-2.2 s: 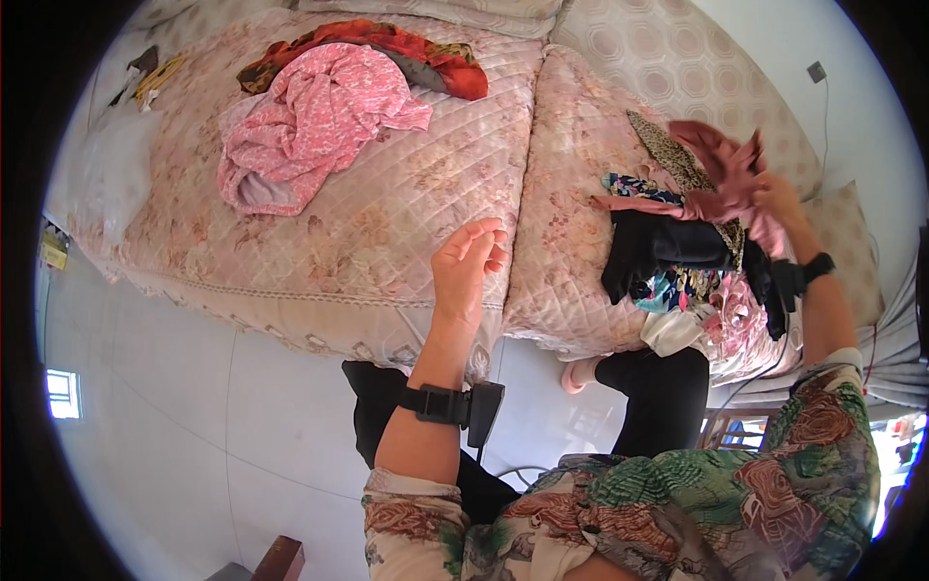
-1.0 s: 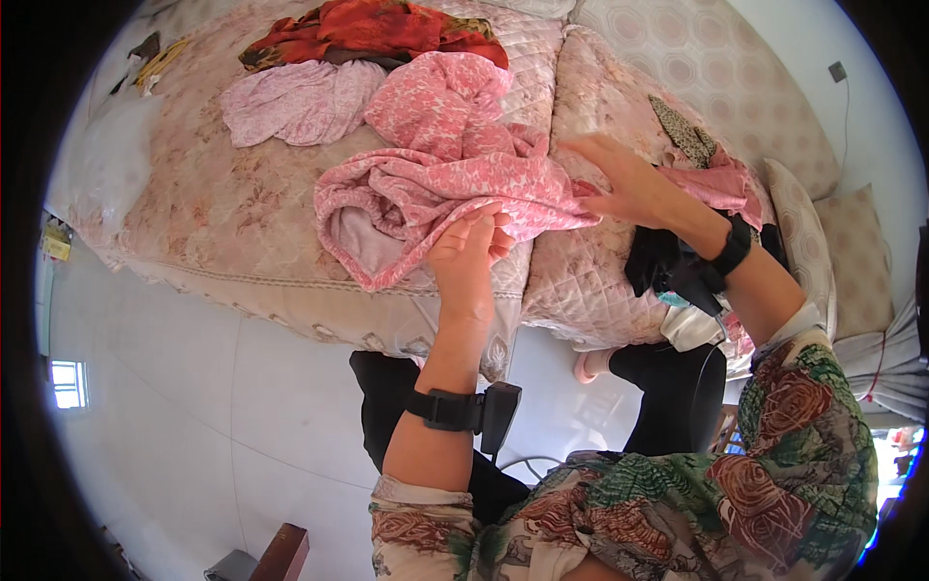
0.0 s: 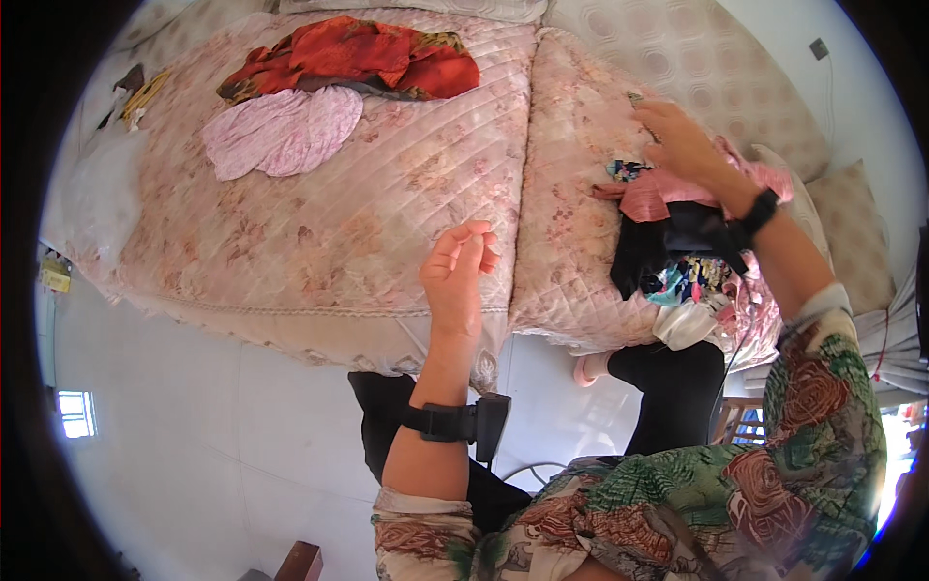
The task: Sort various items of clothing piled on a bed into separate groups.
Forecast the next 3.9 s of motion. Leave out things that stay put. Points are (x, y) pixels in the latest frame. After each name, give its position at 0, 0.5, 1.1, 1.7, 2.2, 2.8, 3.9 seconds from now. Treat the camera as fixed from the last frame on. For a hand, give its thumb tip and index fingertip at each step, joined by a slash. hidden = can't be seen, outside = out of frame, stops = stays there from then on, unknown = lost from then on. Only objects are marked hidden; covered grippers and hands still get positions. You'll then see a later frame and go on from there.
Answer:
red-orange garment: (356, 58) (339, 77) (431, 165) (691, 132) (710, 151) (710, 151) (735, 195)
pale lilac-pink garment: (283, 131) (283, 131) (283, 131) (283, 131) (283, 131) (319, 134) (343, 172)
left hand: (477, 238)/(483, 228) (472, 232)/(480, 217) (453, 228)/(432, 199) (487, 246)/(488, 219) (484, 242)/(487, 223) (470, 245)/(475, 229) (522, 248)/(521, 236)
right hand: (654, 147)/(636, 115) (431, 113)/(423, 98) (547, 248)/(534, 197) (780, 125)/(793, 106) (466, 134)/(426, 110) (428, 141)/(407, 123) (738, 218)/(751, 180)

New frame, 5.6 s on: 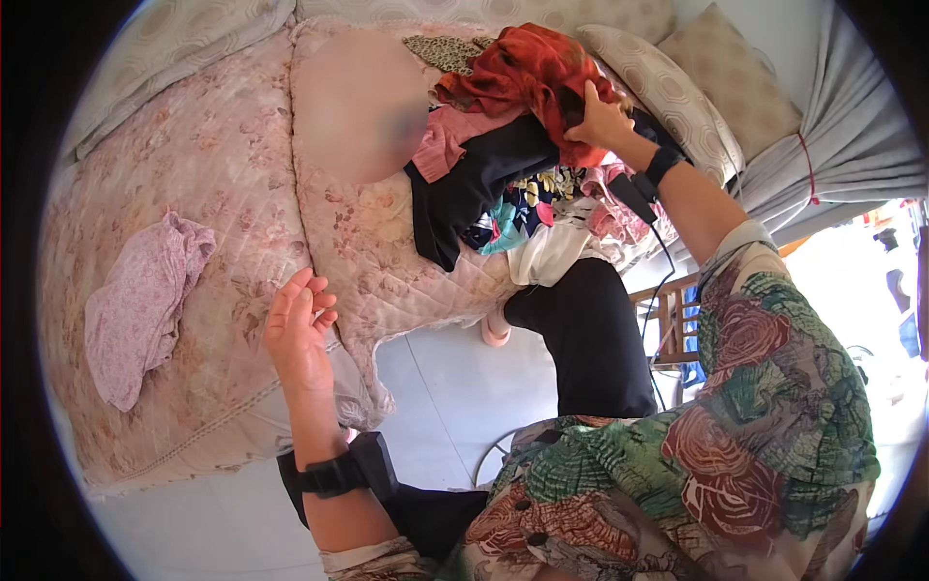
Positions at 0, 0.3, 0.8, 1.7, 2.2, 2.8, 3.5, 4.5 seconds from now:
dusty rose garment: (447, 138) (447, 138) (447, 138) (447, 138) (447, 138) (482, 112) (474, 133) (70, 281)
bright pink white-speckled garment: (595, 138) (595, 138) (595, 138) (560, 89) (122, 189) (133, 242) stops
red-orange garment: (534, 80) (515, 73) (64, 268) (114, 369) stops
right hand: (575, 125)/(589, 95) (541, 46)/(540, 34) unknown

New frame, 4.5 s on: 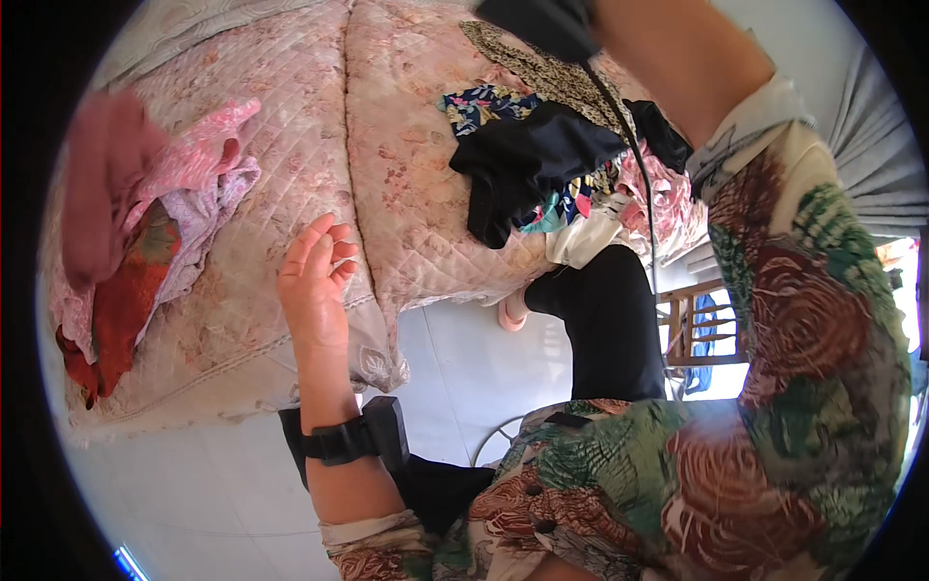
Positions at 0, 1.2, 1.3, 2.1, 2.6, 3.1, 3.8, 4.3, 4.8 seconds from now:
dusty rose garment: (105, 182) (107, 210) (107, 210) hidden hidden hidden hidden hidden hidden
leopard print garment: (549, 76) (115, 90) hidden (119, 201) (119, 201) (119, 201) (119, 201) (119, 201) hidden
black garment: (530, 160) (530, 160) (530, 160) (543, 151) (512, 181) (548, 148) (131, 216) stops
navy floral garment: (569, 200) (569, 200) (569, 200) (569, 200) (569, 200) (569, 200) (569, 200) (539, 111) (123, 138)

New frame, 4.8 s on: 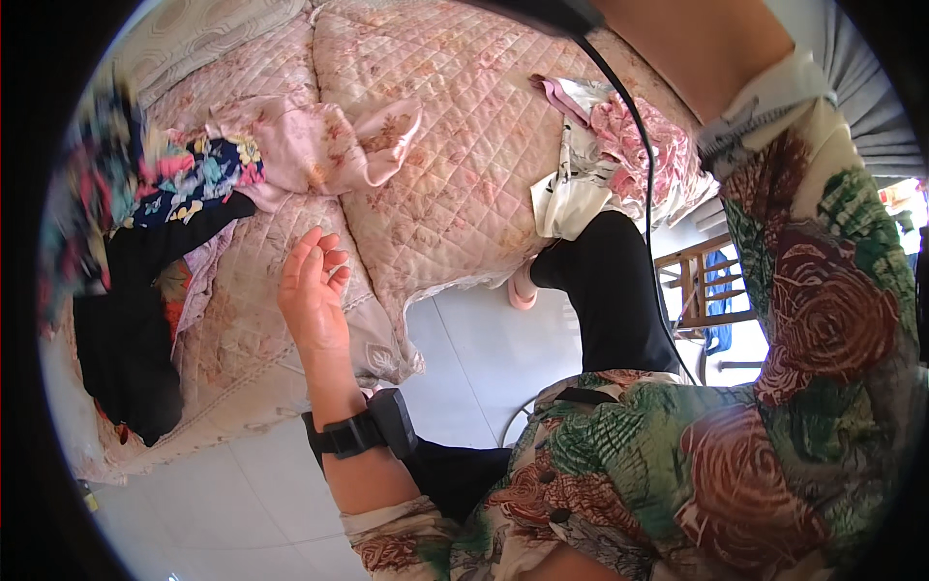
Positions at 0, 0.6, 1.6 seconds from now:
navy floral garment: (116, 189) (142, 223) (142, 223)
pink floral satin garment: (643, 150) (643, 150) (460, 140)
right hand: outside (604, 181)/(611, 127) (514, 118)/(516, 74)

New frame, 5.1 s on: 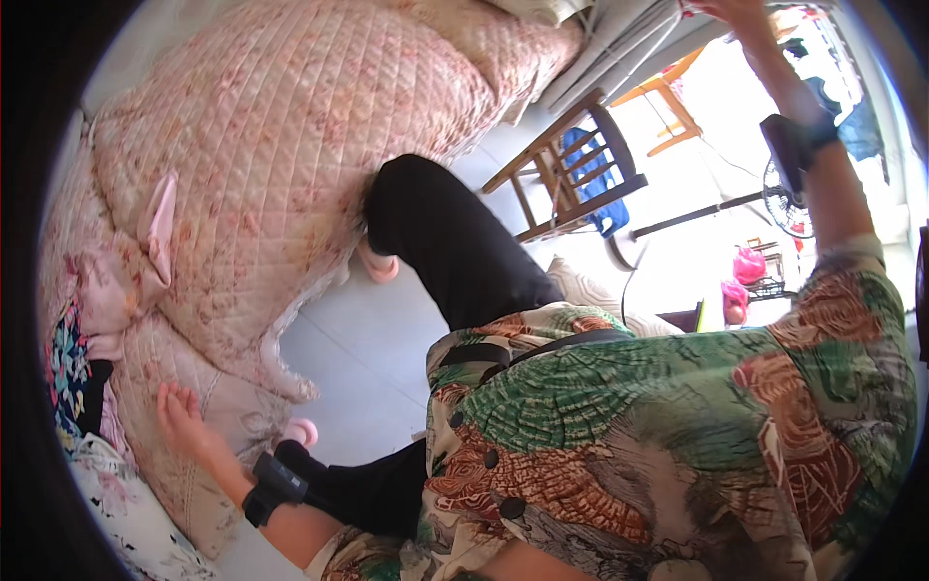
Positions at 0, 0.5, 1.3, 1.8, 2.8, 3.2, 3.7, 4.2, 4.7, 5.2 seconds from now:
white satin garment with black flowers: (128, 516) (128, 516) (107, 503) hidden (187, 391) (204, 72) (292, 71) stops
left hand: (167, 397)/(164, 383) (168, 373)/(164, 363) unknown
right hand: outside (453, 253)/(426, 246) (316, 363)/(305, 363) (306, 360)/(287, 360) (238, 299)/(211, 281) (275, 344)/(263, 348) (552, 246)/(537, 236) (587, 333)/(584, 332) (601, 340)/(596, 340) (627, 354)/(620, 355)

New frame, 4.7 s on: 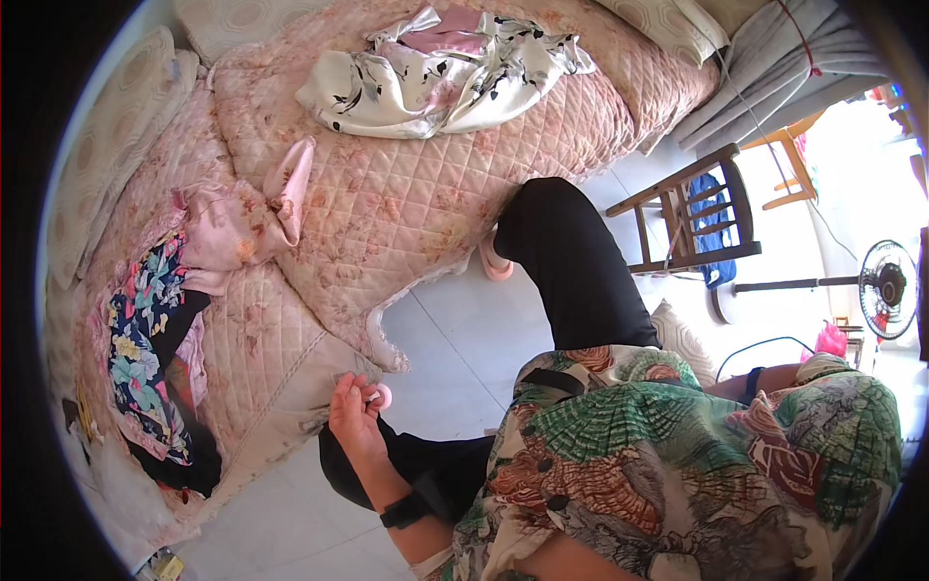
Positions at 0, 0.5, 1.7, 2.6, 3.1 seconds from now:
navy floral garment: (145, 346) (145, 346) (145, 346) (193, 302) (219, 345)
left hand: (351, 392)/(348, 377) (355, 391)/(353, 377) (189, 394)/(175, 379) (249, 333)/(239, 316) (209, 390)/(197, 389)
right hand: (675, 383)/(671, 381) (694, 401)/(688, 400) (454, 333)/(443, 334) (457, 345)/(449, 349) (460, 341)/(449, 343)

